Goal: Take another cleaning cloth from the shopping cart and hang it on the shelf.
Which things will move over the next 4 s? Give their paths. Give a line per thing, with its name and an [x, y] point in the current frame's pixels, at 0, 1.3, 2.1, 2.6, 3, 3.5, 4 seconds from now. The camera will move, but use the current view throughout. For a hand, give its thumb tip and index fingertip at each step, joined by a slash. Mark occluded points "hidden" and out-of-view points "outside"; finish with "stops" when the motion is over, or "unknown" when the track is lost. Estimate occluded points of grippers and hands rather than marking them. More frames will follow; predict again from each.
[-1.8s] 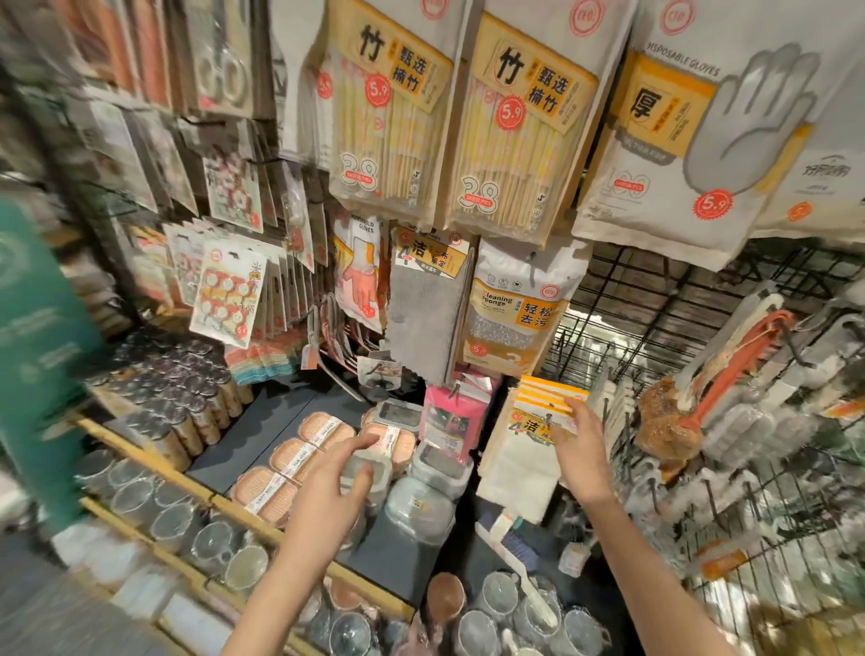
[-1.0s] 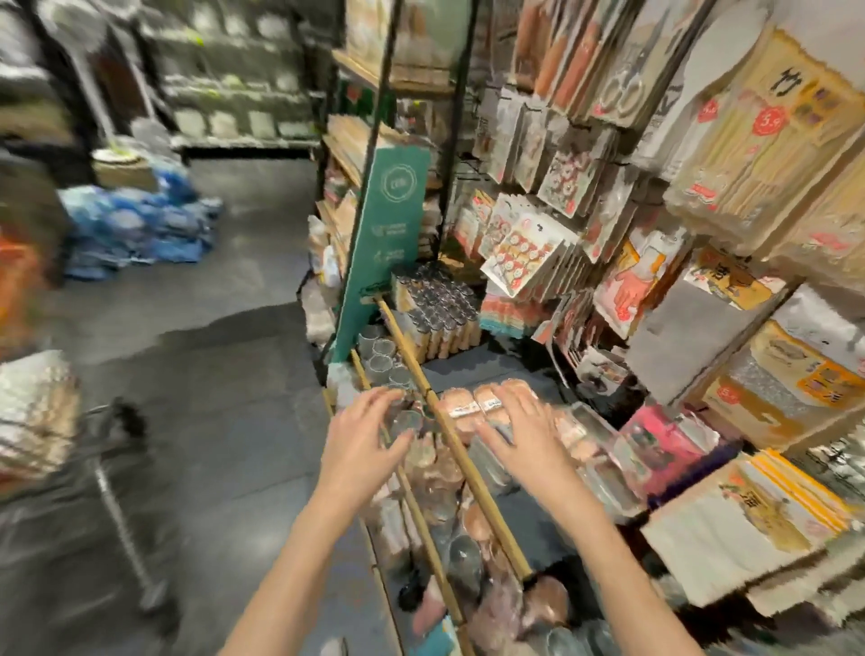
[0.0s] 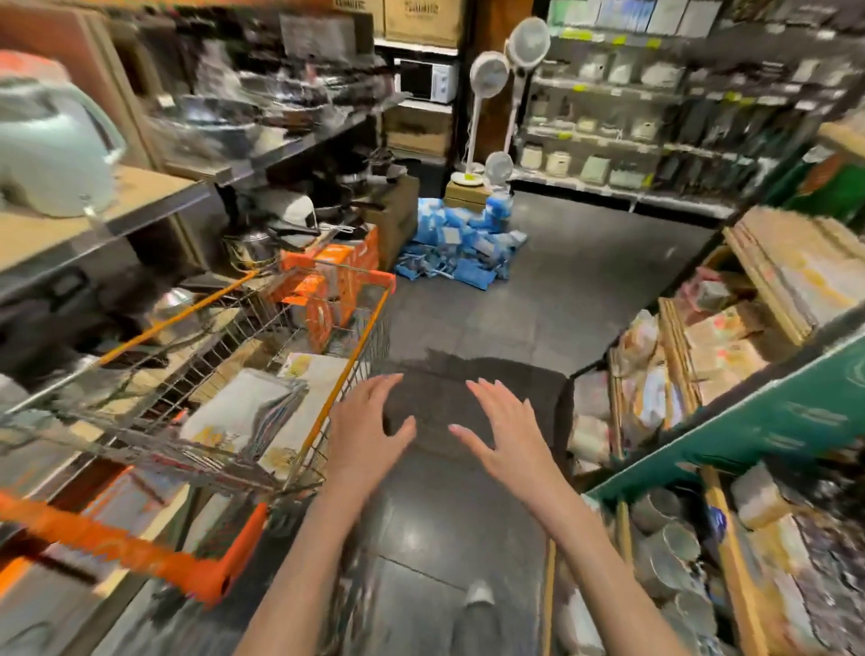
white cleaning cloth pack with yellow label: [311, 385] [311, 385] [325, 384] [319, 359] [306, 330] [312, 413] [317, 423]
left hand: [412, 415]/[400, 371] [296, 316]/[270, 309] [305, 371]/[286, 367] [291, 375]/[272, 373] [260, 379]/[235, 389] [272, 441]/[240, 451] [291, 447]/[252, 471]
right hand: [450, 425]/[468, 376] [312, 309]/[309, 293] [315, 373]/[318, 368] [307, 353]/[300, 348] [293, 339]/[274, 333] [295, 418]/[266, 433] [293, 440]/[266, 449]

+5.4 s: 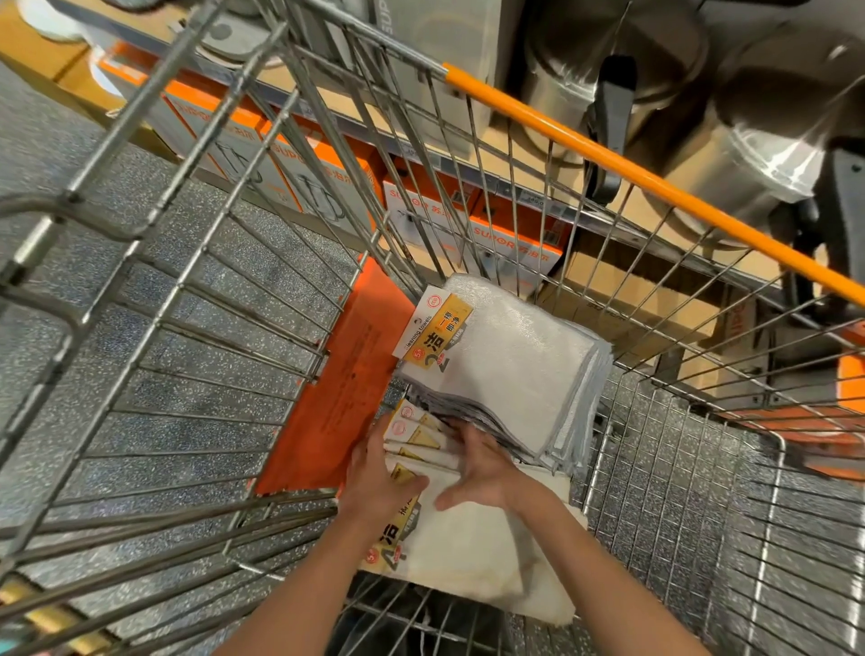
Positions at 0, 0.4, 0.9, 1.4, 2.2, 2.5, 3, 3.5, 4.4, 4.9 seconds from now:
white cleaning cloth pack with yellow label: [462, 544] [469, 549] [484, 555] [603, 561] hidden hidden hidden hidden hidden hidden
left hand: [427, 479]/[384, 411] [433, 499]/[390, 418] [460, 483]/[412, 374] [514, 394]/[425, 189] unknown
right hand: [432, 505]/[451, 428] [434, 518]/[436, 458] [452, 506]/[463, 448] [614, 482]/[658, 368] unknown

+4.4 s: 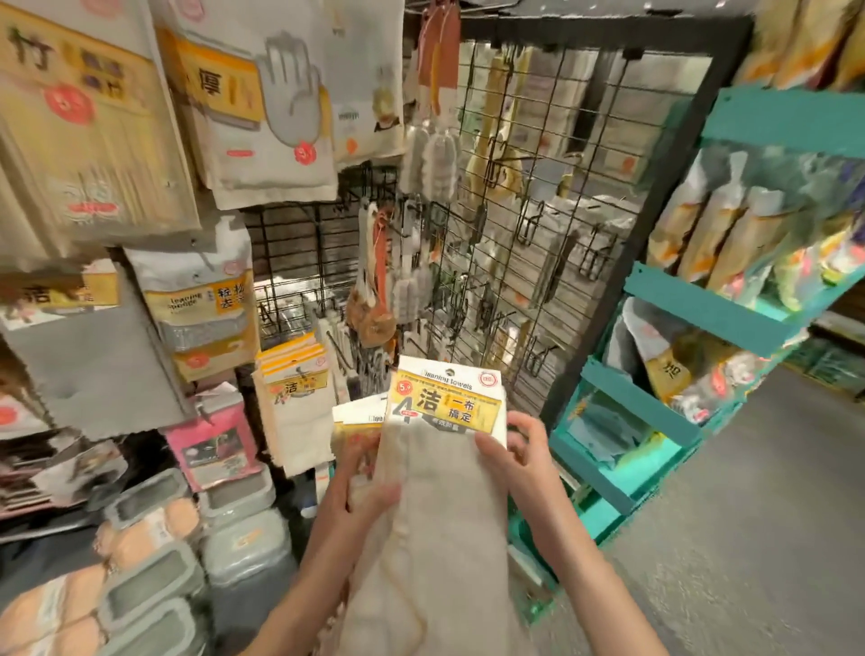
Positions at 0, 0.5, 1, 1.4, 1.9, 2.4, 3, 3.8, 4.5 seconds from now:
white cleaning cloth pack with yellow label: [435, 521] [465, 425] [403, 456] [355, 455] [334, 427] [328, 420] [313, 409] [315, 381] [315, 381]
white cleaning cloth pack with yellow label: [362, 446] [409, 401] [352, 482] [302, 509] [284, 486] [275, 461] [278, 465] [299, 488] [316, 504]
left hand: [404, 486]/[388, 432] [431, 431]/[397, 399] [299, 473]/[259, 459] [247, 511]/[220, 481] [238, 499]/[211, 468] [236, 482]/[207, 452] [242, 492]/[213, 462] [259, 494]/[207, 468] [271, 503]/[202, 485]
right hand: [475, 430]/[494, 414] [449, 354]/[447, 348] [384, 374]/[384, 365] [335, 384]/[332, 368] [323, 377]/[318, 363] [315, 378]/[316, 365] [316, 376]/[305, 364] [256, 403]/[240, 408] [287, 449]/[280, 408]

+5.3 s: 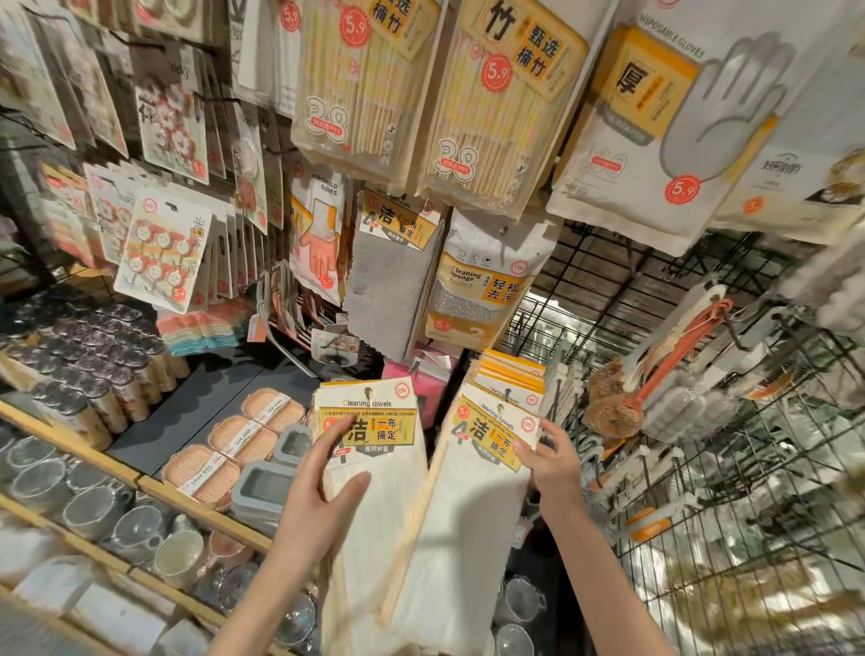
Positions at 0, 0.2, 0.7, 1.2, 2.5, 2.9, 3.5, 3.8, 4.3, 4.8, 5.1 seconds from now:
white cleaning cloth pack with yellow label: [462, 517] [478, 498] [491, 475] [485, 459] [517, 411] [517, 411] hidden hidden hidden hidden hidden
white cleaning cloth pack with yellow label: [368, 507] [366, 502] [367, 496] [373, 493] [417, 541] [431, 544] [477, 501] [480, 485] [484, 471] [485, 447] [492, 441]
white cleaning cloth pack with yellow label: hidden hidden hidden hidden hidden [377, 445] [386, 493] [381, 488] [394, 480] [402, 484] [428, 490]
left hand: [365, 474]/[355, 414] [359, 469]/[348, 411] [351, 467]/[340, 410] [356, 463]/[343, 406] [402, 499]/[381, 423] [412, 491]/[380, 426] [368, 472]/[368, 409] [361, 465]/[355, 402] [374, 460]/[369, 399] [383, 464]/[383, 398] [405, 468]/[406, 406]
right hand: [513, 446]/[532, 423] [525, 434]/[541, 413] [524, 424]/[539, 406] [518, 420]/[516, 403] [455, 448]/[476, 417] [471, 448]/[496, 424] [524, 430]/[542, 420] [526, 423]/[542, 415] [528, 420]/[515, 411] [514, 414]/[514, 405] [510, 418]/[514, 407]

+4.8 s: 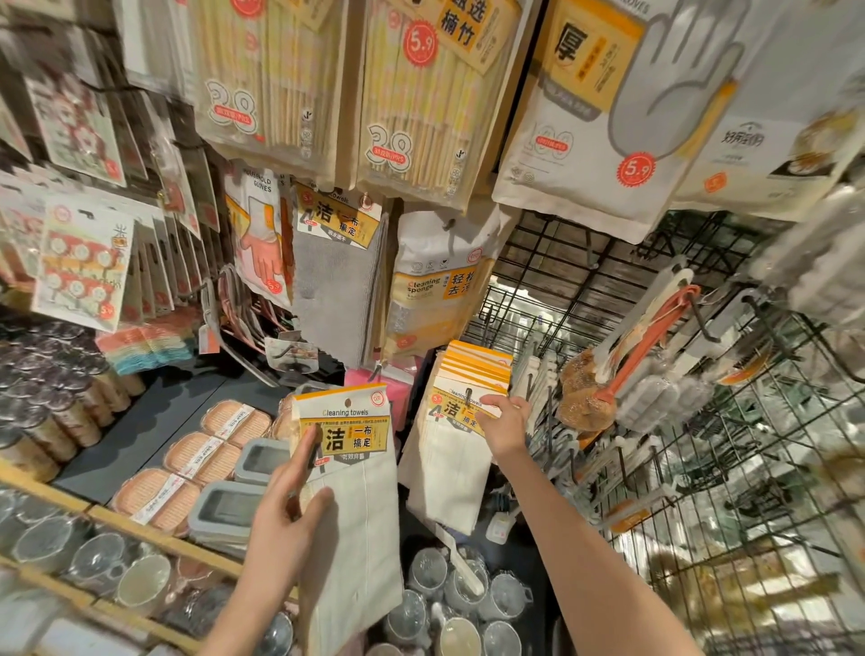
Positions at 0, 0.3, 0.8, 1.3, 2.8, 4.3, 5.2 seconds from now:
white cleaning cloth pack with yellow label: [453, 453] [459, 446] [460, 400] hidden hidden hidden hidden
white cleaning cloth pack with yellow label: [347, 514] [379, 517] [424, 535] [440, 497] [441, 461] [470, 459] hidden
left hand: [329, 491]/[321, 420] [355, 492]/[350, 426] [401, 503]/[413, 435] [394, 486]/[425, 459] [366, 494]/[388, 477] [452, 488]/[446, 446] unknown
right hand: [482, 416]/[482, 405] [476, 422]/[481, 409] [466, 442]/[462, 421] [492, 425]/[489, 407] [486, 410]/[485, 404] [478, 441]/[479, 423] unknown

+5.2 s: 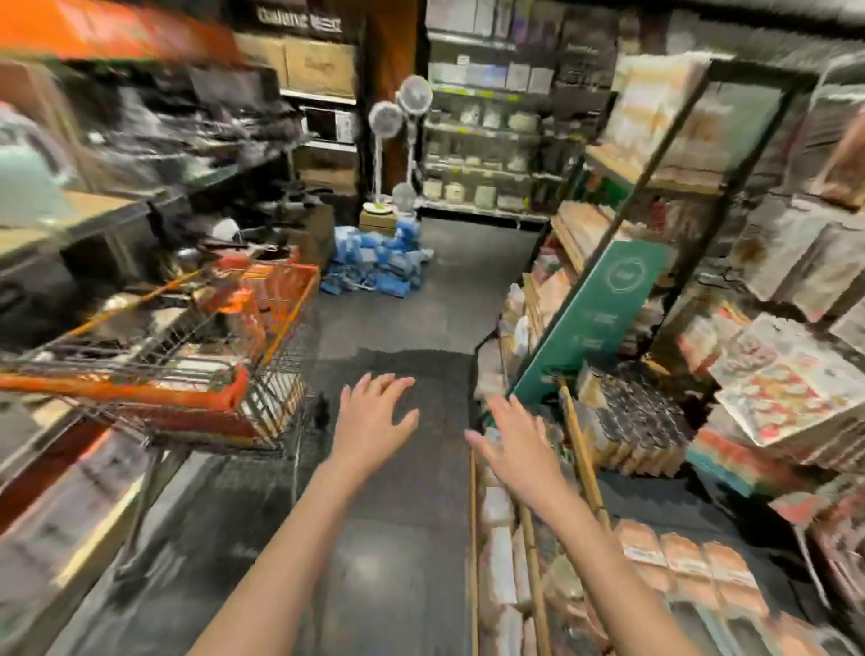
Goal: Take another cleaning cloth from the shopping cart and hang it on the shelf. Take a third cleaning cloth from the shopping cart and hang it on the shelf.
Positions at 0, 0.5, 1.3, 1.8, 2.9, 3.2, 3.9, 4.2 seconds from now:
left hand: [418, 407]/[410, 374] [323, 297]/[314, 271] [254, 293]/[232, 286] [226, 322]/[202, 327] [249, 406]/[219, 420] [250, 409]/[217, 424] [252, 409]/[220, 428] [251, 408]/[224, 429]
right hand: [465, 427]/[486, 390] [355, 297]/[373, 271] [287, 261]/[282, 250] [237, 309]/[225, 303] [254, 412]/[240, 417] [249, 407]/[237, 422] [255, 410]/[240, 429] [261, 412]/[240, 427]

